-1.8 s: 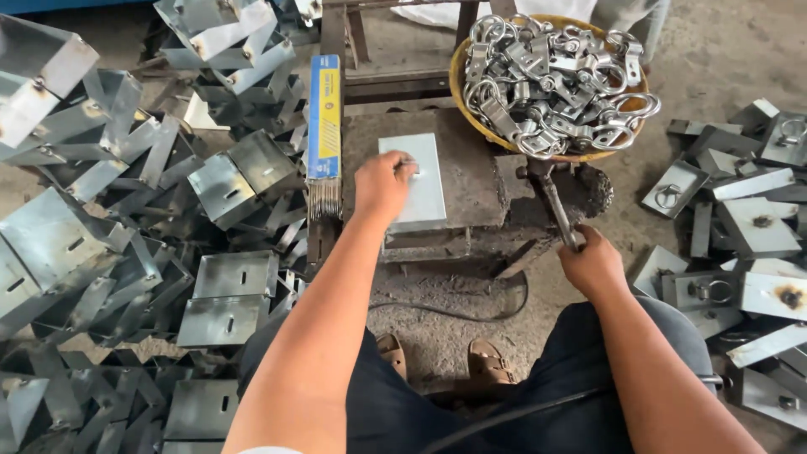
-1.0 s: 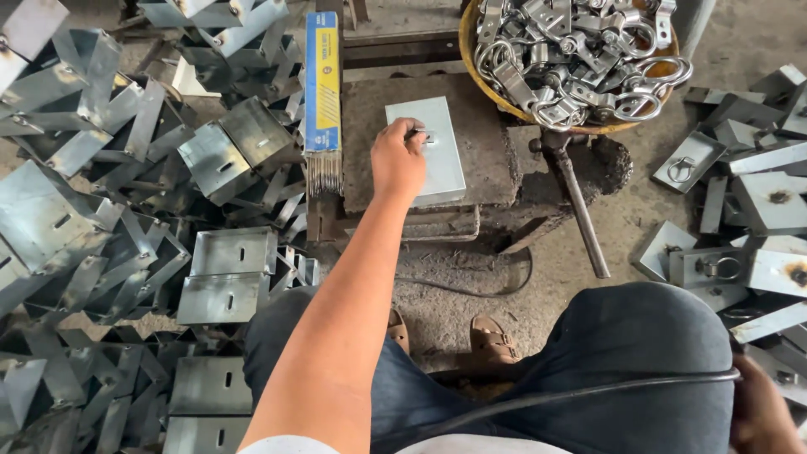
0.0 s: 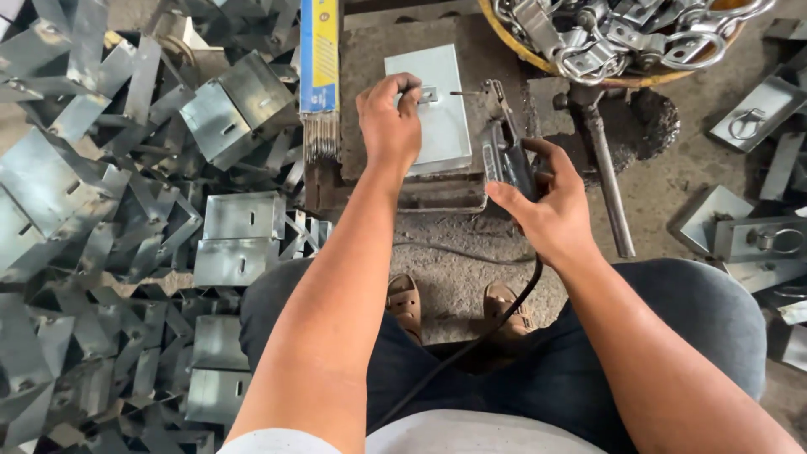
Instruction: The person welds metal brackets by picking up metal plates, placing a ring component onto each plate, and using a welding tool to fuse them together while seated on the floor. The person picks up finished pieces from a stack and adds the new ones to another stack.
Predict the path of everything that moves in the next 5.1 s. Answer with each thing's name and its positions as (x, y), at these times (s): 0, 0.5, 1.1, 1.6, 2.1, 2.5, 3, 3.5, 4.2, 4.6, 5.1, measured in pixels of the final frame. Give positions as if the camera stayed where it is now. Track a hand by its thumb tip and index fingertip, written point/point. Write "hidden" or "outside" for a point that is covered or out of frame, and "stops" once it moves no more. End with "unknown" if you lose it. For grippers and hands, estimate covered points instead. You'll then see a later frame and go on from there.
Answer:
black welding electrode holder: (504, 149) (493, 145) (492, 146) (491, 147) (494, 145) (490, 146) (494, 147) (526, 131) (561, 131) (571, 127) (589, 121)
shallow metal box with fitted ring: (430, 108) (428, 107) (432, 106) (429, 108) (427, 109) (427, 108) (430, 106) (432, 108) (412, 92) (444, 118) (448, 94)
left hand: (415, 95)/(417, 87) (412, 94)/(415, 87) (409, 88)/(413, 79) (410, 93)/(413, 88) (414, 93)/(414, 88) (414, 95)/(415, 88) (416, 102)/(411, 86) (397, 87)/(396, 79) (431, 130)/(380, 118) (377, 172)/(454, 159) (430, 163)/(386, 110)
right hand: (491, 186)/(525, 145) (478, 184)/(510, 142) (479, 190)/(505, 147) (475, 188)/(492, 161) (481, 179)/(509, 143) (478, 182)/(503, 144) (477, 184)/(498, 142) (512, 166)/(538, 131) (552, 154)/(573, 119) (566, 147)/(579, 119) (585, 142)/(594, 119)

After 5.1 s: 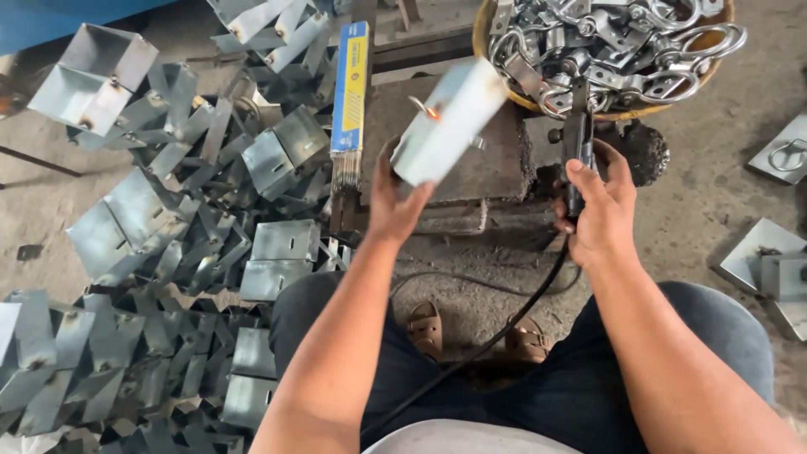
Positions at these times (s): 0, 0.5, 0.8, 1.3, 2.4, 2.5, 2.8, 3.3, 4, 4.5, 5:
black welding electrode holder: (577, 145) (522, 179) (504, 189) (503, 188) (454, 200) (439, 220) (432, 219) (430, 218) (429, 216) (613, 234) outside
shallow metal box with fitted ring: (449, 124) (445, 170) (448, 162) (448, 162) (448, 162) (448, 162) (448, 162) (448, 162) (448, 162) (460, 158) (472, 155)
left hand: (434, 184)/(398, 139) (400, 222)/(395, 150) (407, 240)/(388, 197) (428, 249)/(418, 230) (453, 291)/(448, 275) (455, 288)/(450, 265) (453, 291)/(451, 258) (448, 286)/(454, 271) (444, 288)/(453, 270) (448, 280)/(451, 263) (443, 204)/(407, 125)
right hand: (571, 164)/(586, 143) (510, 210)/(536, 169) (493, 228)/(516, 185) (497, 226)/(513, 188) (487, 234)/(496, 194) (469, 258)/(470, 223) (465, 251)/(468, 219) (466, 245)/(469, 208) (467, 244)/(473, 207) (477, 232)/(485, 195) outside

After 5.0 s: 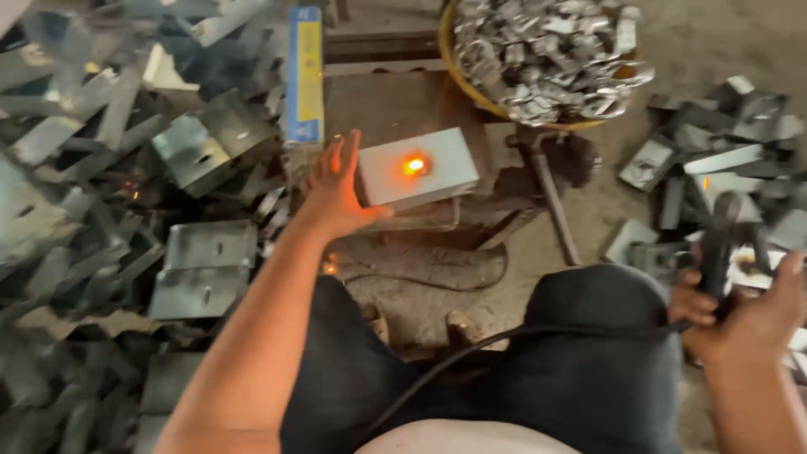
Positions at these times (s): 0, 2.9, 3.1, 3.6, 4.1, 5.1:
black welding electrode holder: (721, 250) hidden hidden (725, 390) stops
shallow slotted metal box: hidden (99, 339) (357, 285) (442, 248) (444, 249) (449, 257)
left hand: (382, 217)/(349, 135) outside (304, 244)/(315, 220) (430, 223)/(432, 205) (500, 162)/(496, 148) (478, 164)/(480, 168)
right hand: (797, 259)/(704, 258) (606, 219)/(614, 201) (458, 300)/(483, 240) (466, 271)/(470, 257) (462, 265)/(468, 251) (503, 235)/(505, 227)

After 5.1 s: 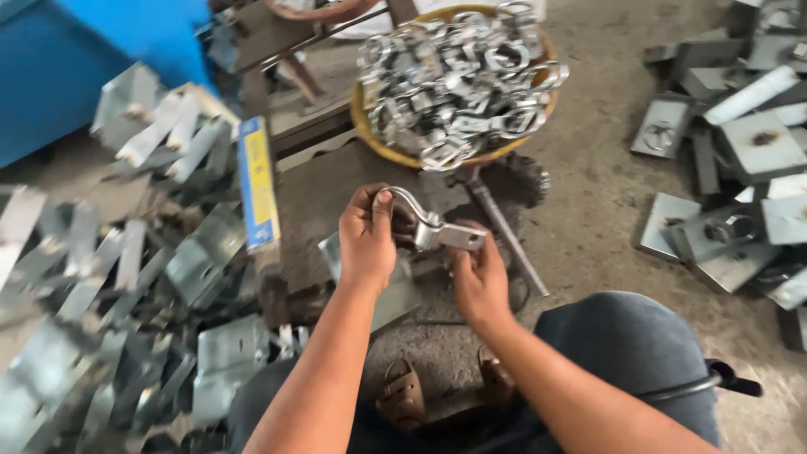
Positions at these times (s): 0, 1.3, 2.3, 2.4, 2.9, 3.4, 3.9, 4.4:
ball-peen hammer: (496, 217) (670, 248) (468, 251) (470, 256) (461, 261) (666, 378) (472, 300) (454, 265)
shallow slotted metal box: (385, 288) (376, 269) (368, 273) (366, 272) (371, 271) (371, 264) (378, 255) (383, 247)
shiny steel ring with tab: (429, 227) (372, 243) (360, 239) (359, 241) (363, 240) (365, 241) (376, 240) (373, 233)
left hand: (386, 191)/(395, 192) (359, 210)/(366, 208) (347, 216)/(346, 199) (345, 215)/(346, 199) (351, 215)/(344, 202) (350, 215)/(351, 202) (357, 216)/(349, 198) (347, 211)/(345, 205)
right hand: (454, 246)/(460, 234) (508, 297)/(536, 252) (479, 339)/(489, 308) (483, 338)/(493, 309) (481, 341)/(494, 305) (477, 315)/(489, 295) (455, 373)/(466, 350) (476, 309)/(493, 301)

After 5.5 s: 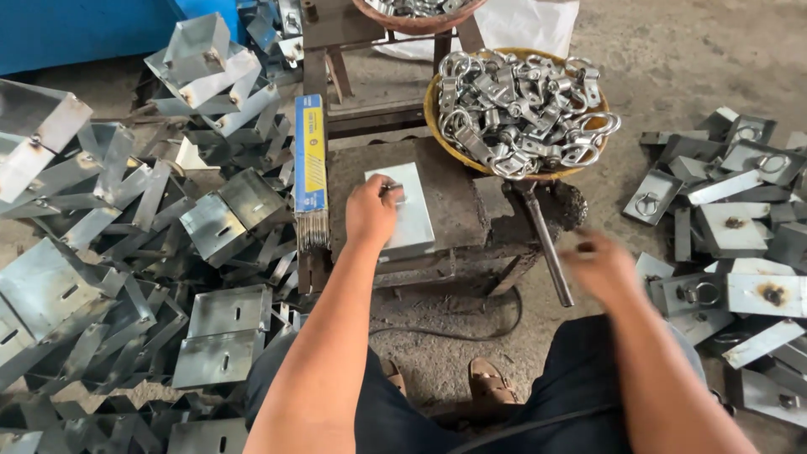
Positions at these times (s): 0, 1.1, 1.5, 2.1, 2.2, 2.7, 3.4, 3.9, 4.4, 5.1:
black welding electrode holder: hidden (670, 203) (467, 218) (437, 225) (434, 226) (431, 226) (428, 229) (428, 225) (434, 217) (442, 215)
shallow slotted metal box: (401, 209) (387, 200) (386, 201) (386, 196) (385, 196) (384, 197) (383, 197) (385, 195) (387, 188) (388, 199)
left hand: (397, 192)/(393, 188) (381, 188)/(380, 182) (377, 190)/(377, 185) (377, 189)/(377, 184) (377, 189)/(376, 184) (377, 189)/(376, 184) (375, 190)/(376, 185) (368, 192)/(373, 184) (371, 178)/(372, 172) (324, 190)/(320, 188)
right hand: (568, 257)/(583, 232) (698, 206)/(663, 203) (460, 244)/(483, 214) (427, 255)/(446, 219) (426, 259)/(446, 222) (422, 259)/(443, 223) (419, 262)/(442, 223) (420, 261)/(439, 219) (425, 246)/(448, 208) (438, 241)/(453, 215)

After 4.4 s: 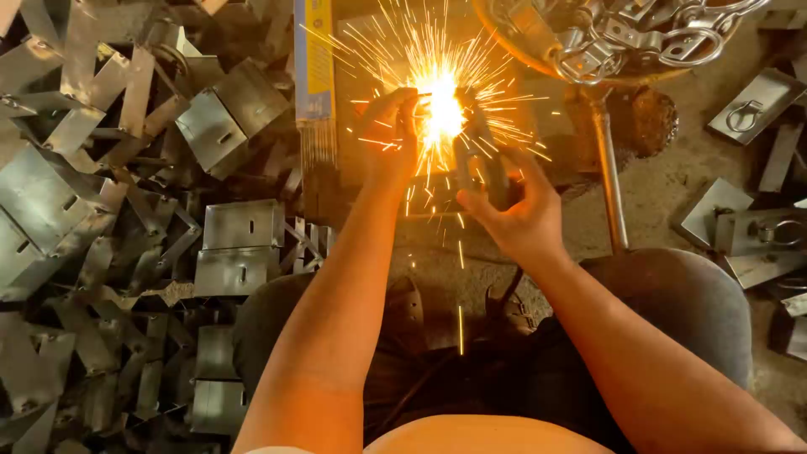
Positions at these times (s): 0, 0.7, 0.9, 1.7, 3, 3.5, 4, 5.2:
black welding electrode holder: (482, 158) (494, 154) (497, 157) (534, 154) (472, 193) (471, 196) (466, 197) (449, 221)
shallow slotted metal box: (426, 116) (424, 132) (424, 132) (402, 151) (426, 155) stops
shiny steel ring with tab: hidden (423, 121) (423, 121) (397, 141) hidden hidden hidden hidden
left hand: (411, 101)/(412, 92) (351, 119)/(349, 115) (412, 170)/(363, 156) (359, 207)/(423, 189) (291, 203)/(262, 181) (296, 200)/(273, 185) (296, 198)/(276, 184) (287, 192)/(286, 187)
right hand: (466, 195)/(501, 144) (484, 188)/(509, 152) (493, 187)/(513, 157) (536, 176)/(545, 156) (464, 230)/(485, 186) (467, 226)/(484, 188) (466, 228)/(477, 193) (451, 245)/(456, 212)

